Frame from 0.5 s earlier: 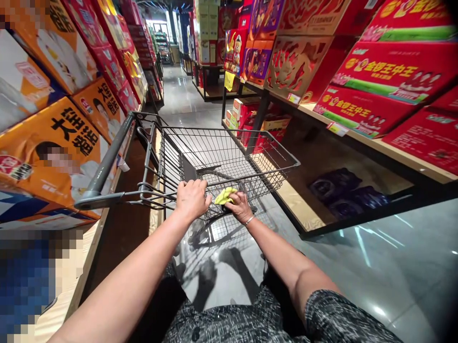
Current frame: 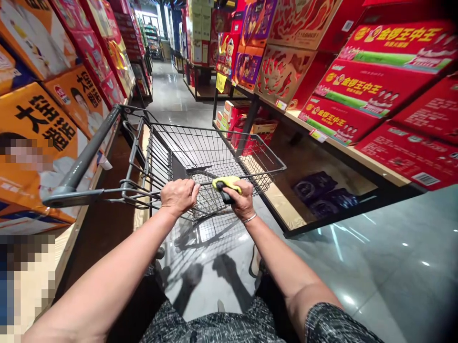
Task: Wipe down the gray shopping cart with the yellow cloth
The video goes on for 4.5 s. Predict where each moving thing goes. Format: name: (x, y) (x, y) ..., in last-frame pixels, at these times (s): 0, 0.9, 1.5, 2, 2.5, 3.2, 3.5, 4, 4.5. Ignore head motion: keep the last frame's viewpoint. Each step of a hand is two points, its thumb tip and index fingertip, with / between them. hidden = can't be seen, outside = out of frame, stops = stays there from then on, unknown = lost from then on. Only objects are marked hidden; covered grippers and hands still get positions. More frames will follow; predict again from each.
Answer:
gray shopping cart: (192, 171) (199, 172) (201, 167) (198, 168) (199, 174) (200, 188) (197, 192) (200, 190) (202, 192)
yellow cloth: (225, 185) (219, 176) (257, 181) (222, 202) (231, 207) (218, 238) (268, 273) (244, 251) (280, 248)
left hand: (199, 186)/(191, 192) (201, 185)/(193, 188) (198, 172)/(196, 174) (213, 188)/(218, 187) (216, 189)/(208, 195) (214, 211)/(214, 210) (223, 219)/(214, 220) (242, 229)/(240, 225) (243, 229)/(236, 230)
right hand: (228, 196)/(221, 192) (232, 183)/(220, 174) (262, 188)/(256, 177) (226, 216)/(218, 214) (235, 224)/(226, 221) (229, 251)/(220, 247) (278, 282)/(268, 279) (238, 265)/(233, 261) (291, 256)/(279, 251)

